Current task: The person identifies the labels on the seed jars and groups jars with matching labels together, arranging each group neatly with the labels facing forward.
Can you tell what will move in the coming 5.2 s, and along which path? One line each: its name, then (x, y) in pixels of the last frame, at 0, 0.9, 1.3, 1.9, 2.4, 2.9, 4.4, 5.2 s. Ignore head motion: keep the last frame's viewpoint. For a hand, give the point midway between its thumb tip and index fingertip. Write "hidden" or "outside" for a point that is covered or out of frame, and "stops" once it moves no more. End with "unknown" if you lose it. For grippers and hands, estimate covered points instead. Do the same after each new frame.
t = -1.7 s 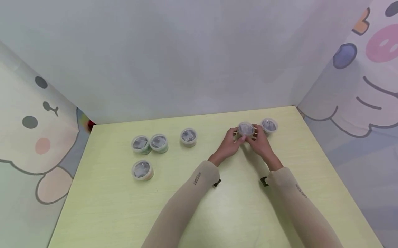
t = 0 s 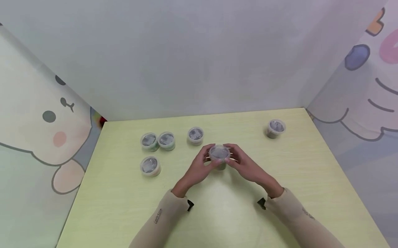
clear seed jar with red label: (219, 156) (208, 158) (206, 159) (202, 159) (199, 160) (196, 160) (193, 159) (185, 160)
left hand: (218, 153) (204, 153) (202, 154) (198, 155) (195, 155) (190, 155) (188, 156) (181, 159)
right hand: (225, 154) (214, 154) (213, 154) (207, 155) (203, 155) (200, 155) (197, 154) (188, 158)

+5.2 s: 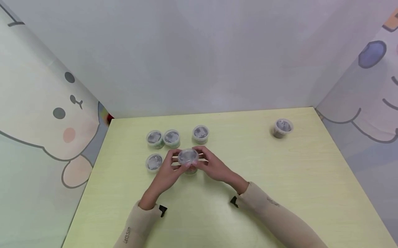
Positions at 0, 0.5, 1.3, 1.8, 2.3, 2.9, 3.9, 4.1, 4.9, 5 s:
clear seed jar with red label: (188, 159) (184, 160) (181, 159) (178, 160) (176, 162) stops
left hand: (185, 158) (180, 159) (178, 160) (175, 161) (174, 162) (173, 163) (199, 162) (204, 161) (222, 160) (224, 160)
right hand: (192, 157) (187, 158) (183, 159) (180, 159) (177, 161) (177, 160) (215, 150) (222, 150) (244, 147) (247, 147)

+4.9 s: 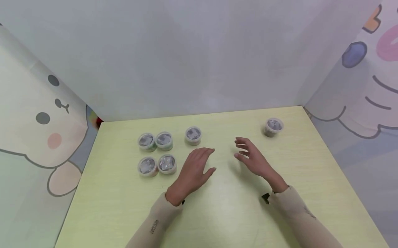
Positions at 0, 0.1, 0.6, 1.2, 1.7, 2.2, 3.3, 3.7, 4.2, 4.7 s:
left hand: (215, 161) (217, 161) (227, 158) (235, 154) (242, 149) (247, 144) (262, 132) (268, 130) (271, 129) (268, 132)
right hand: (237, 147) (239, 147) (252, 145) (266, 141) (279, 136) (287, 131) (287, 126) (283, 126) (280, 127) (276, 130)

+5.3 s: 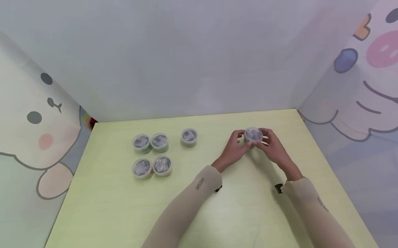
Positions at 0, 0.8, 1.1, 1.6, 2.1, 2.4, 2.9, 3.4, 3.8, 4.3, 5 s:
clear seed jar with purple label: (252, 136) (233, 144) (227, 146) (218, 148) (213, 147) (213, 147) (212, 147) (213, 148) (212, 147) stops
left hand: (251, 136) (230, 142) (226, 145) (216, 146) (212, 146) (209, 145) (210, 145) (209, 145) (209, 144) (207, 143) (207, 141)
right hand: (258, 136) (238, 143) (232, 146) (225, 148) (219, 147) (218, 146) (218, 146) (218, 146) (217, 145) (215, 144) (217, 140)

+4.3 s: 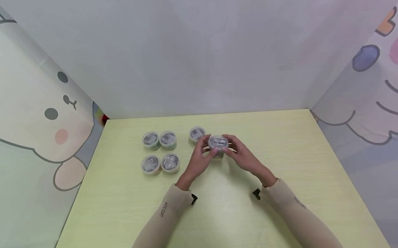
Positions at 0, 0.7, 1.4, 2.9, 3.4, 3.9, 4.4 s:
clear seed jar with purple label: (218, 146) (219, 143) (220, 143) (222, 137) (221, 136) stops
left hand: (214, 143) (214, 140) (215, 139) (220, 136) stops
right hand: (223, 143) (225, 140) (227, 139) (226, 135) (226, 134) stops

